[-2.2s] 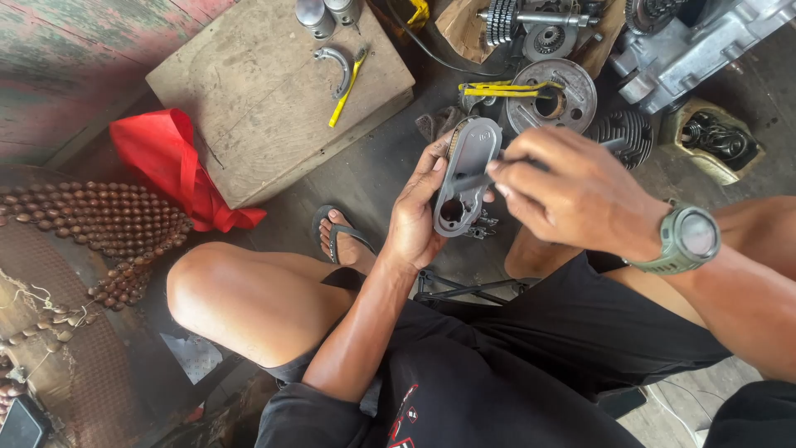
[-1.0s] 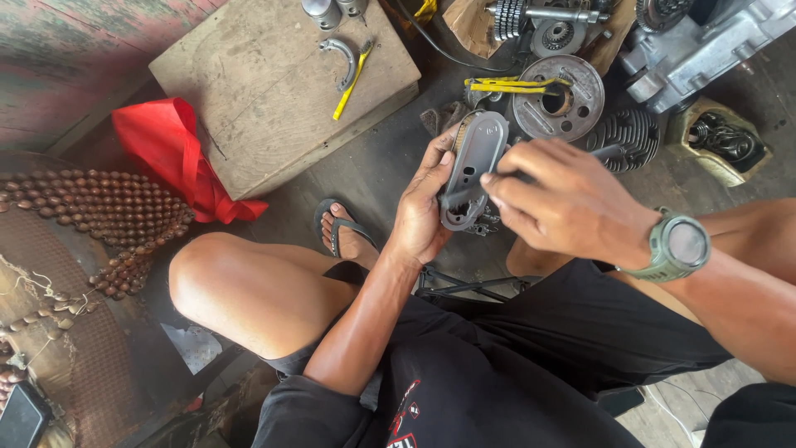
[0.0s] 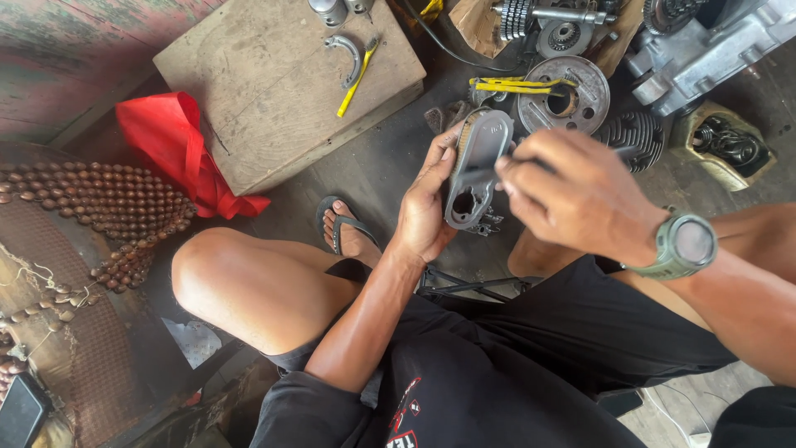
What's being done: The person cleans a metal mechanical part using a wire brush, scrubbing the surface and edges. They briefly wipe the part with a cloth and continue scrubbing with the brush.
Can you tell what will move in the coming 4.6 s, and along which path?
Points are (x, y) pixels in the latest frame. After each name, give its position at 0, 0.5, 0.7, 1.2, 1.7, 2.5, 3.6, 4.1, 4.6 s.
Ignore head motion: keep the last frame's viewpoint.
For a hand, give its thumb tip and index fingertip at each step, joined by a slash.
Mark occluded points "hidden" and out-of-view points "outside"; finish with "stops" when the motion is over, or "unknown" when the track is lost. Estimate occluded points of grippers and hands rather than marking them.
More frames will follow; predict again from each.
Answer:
oval grey metal part: (478, 169) (479, 170) (480, 171) (479, 150) (469, 140) (380, 67) (376, 86) stops
grey-black wire brush: (494, 173) (492, 175) (503, 156) (547, 120) (545, 109) (602, 68) hidden (694, 71) (537, 112)
dirty grey-brown rag: (445, 117) (445, 117) (445, 117) (445, 117) (445, 117) (445, 117) (446, 107) (485, 151) (521, 227)
left hand: (452, 150)/(470, 125) (452, 150)/(471, 126) (455, 152)/(475, 129) (468, 158)/(454, 107) (460, 150)/(434, 99) (385, 90)/(363, 56) (431, 131)/(423, 141) (420, 108)/(416, 118) (398, 104)/(408, 131)
right hand: (501, 180)/(513, 184) (501, 180)/(512, 181) (515, 160)/(534, 172) (568, 119)/(571, 116) (562, 115)/(570, 110) (617, 76)/(622, 62) unknown

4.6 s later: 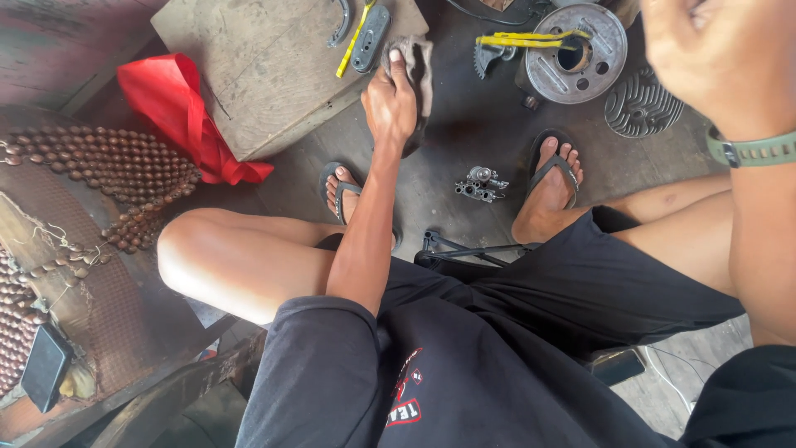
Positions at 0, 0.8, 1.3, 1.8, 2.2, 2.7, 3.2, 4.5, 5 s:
grey-black wire brush: (541, 60) (435, 99) (440, 106) (427, 95) (432, 105) (432, 106) (434, 112) (433, 112) (438, 108)
dirty grey-brown rag: (414, 81) (392, 73) (392, 47) (411, 71) (419, 89) (464, 80) (485, 87) (476, 81) (464, 74)
steel shaft with toothed gear segment: (493, 55) (493, 55) (491, 56) (473, 83) (628, 43) (720, 95) hidden (749, 126) (773, 102)
left hand: (392, 54)/(406, 86) (446, 126)/(445, 136) (433, 131)/(436, 136) (427, 128)/(423, 128) (429, 133)/(424, 132) (434, 134)/(426, 135) (434, 141)/(427, 138) (435, 139)/(427, 139) (440, 135)/(431, 136)
right hand: outside/(713, 51) (463, 63)/(468, 87) (509, 57)/(493, 60) (477, 91)/(474, 109) (640, 22)/(624, 28) (748, 79)/(736, 86) (753, 124)/(751, 122) (795, 122)/(778, 117) unknown

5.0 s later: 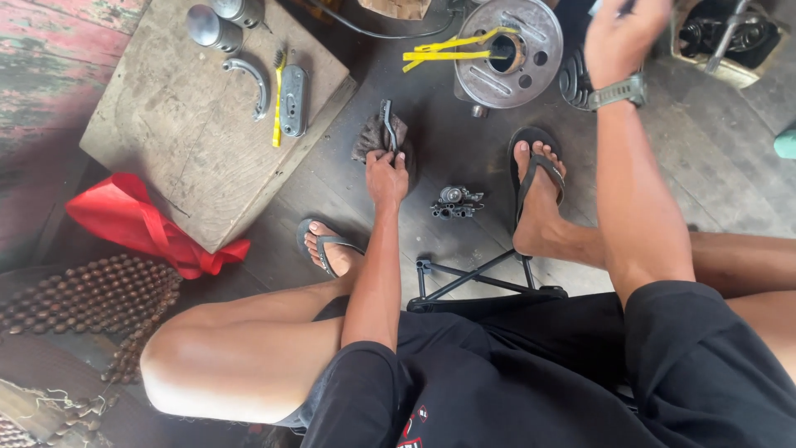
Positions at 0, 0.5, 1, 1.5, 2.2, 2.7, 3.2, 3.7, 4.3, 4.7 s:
grey-black wire brush: (389, 127) (398, 126) (395, 121) (398, 123) (381, 115) (349, 90) (381, 81) (387, 153) (392, 146) (408, 128)
dirty grey-brown rag: (379, 138) (386, 135) (383, 132) (384, 135) (390, 134) (374, 124) (349, 133) (387, 202) (403, 207) (395, 182)
left hand: (400, 154)/(391, 156) (411, 153)/(402, 153) (407, 148)/(401, 149) (408, 149)/(404, 151) (395, 140)/(390, 143) (371, 130)/(377, 139) (395, 176)/(381, 160) (377, 189)/(365, 162) (361, 173)/(371, 155) (336, 129)/(323, 117)

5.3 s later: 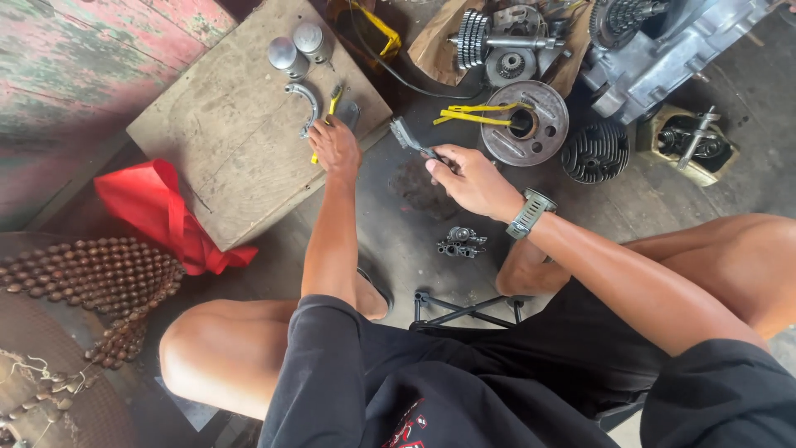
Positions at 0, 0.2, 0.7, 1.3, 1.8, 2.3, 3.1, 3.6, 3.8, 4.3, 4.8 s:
oval grey metal part: (346, 118) (355, 106) (412, 157) (441, 181) (431, 175) (433, 182) (443, 186) stops
grey-black wire brush: (423, 149) (433, 132) (481, 144) (483, 166) (455, 177) (451, 191) (470, 185) (466, 188) (468, 185) (458, 200) (478, 174)
left hand: (335, 127)/(331, 125) (360, 130)/(340, 114) (400, 163)/(404, 124) (417, 155)/(459, 166) (409, 158)/(444, 167) (414, 158)/(441, 151) (424, 163)/(452, 158) (423, 163)/(448, 156) stops
right hand: (433, 165)/(427, 158) (451, 145)/(440, 131) (511, 161)/(506, 135) (496, 175)/(494, 159) (473, 185)/(473, 173) (473, 194)/(475, 186) (484, 190)/(488, 184) (483, 192)/(485, 186) (483, 192)/(487, 185) (480, 201)/(483, 194) (493, 185)/(496, 177)

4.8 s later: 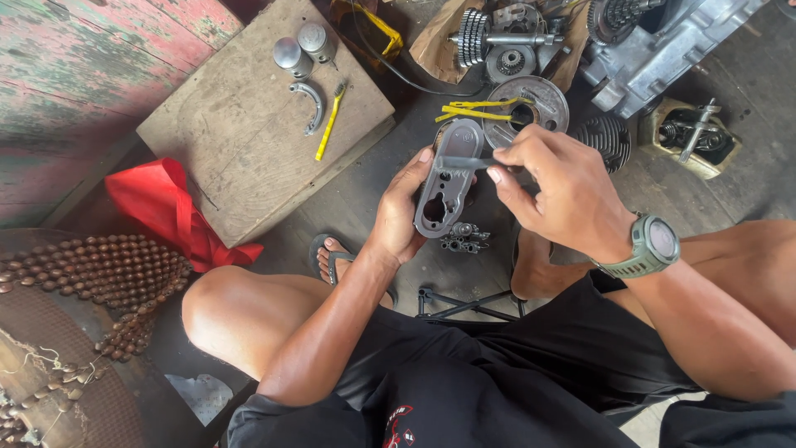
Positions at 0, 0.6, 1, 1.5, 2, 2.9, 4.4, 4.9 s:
grey-black wire brush: (479, 163) (462, 190) (468, 181) (468, 183) (463, 193) (472, 180) (464, 196) (463, 197)
right hand: (494, 173)/(497, 165) (481, 192)/(486, 185) (486, 184)/(491, 179) (483, 187)/(488, 181) (480, 194)/(485, 187) (487, 188)/(490, 180) (481, 197)/(485, 193) (481, 198)/(484, 193)

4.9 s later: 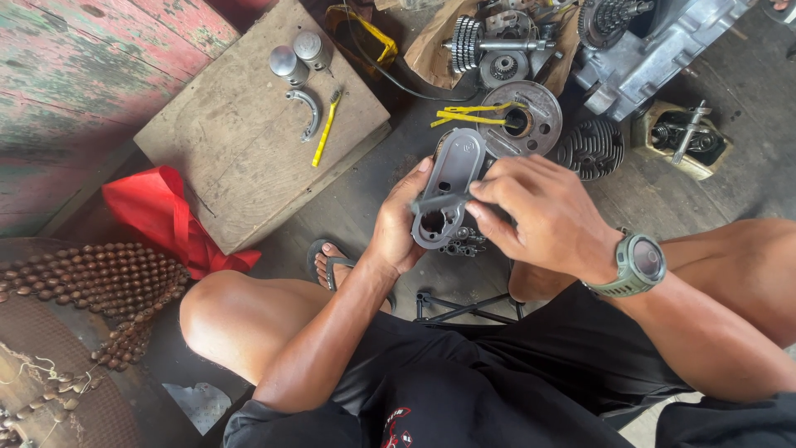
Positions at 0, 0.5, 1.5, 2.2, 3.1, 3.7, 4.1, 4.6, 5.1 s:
oval grey metal part: (448, 188) (448, 189) (451, 192) (452, 192) (453, 194) (454, 196) (454, 197) (449, 194) (453, 203)
left hand: (429, 166)/(453, 154) (432, 166)/(456, 155) (435, 170)/(460, 160) (437, 167)/(463, 157) (438, 169)/(464, 159) (439, 171)/(466, 160) (442, 170)/(467, 159) (435, 168)/(463, 158) (435, 175)/(463, 167)

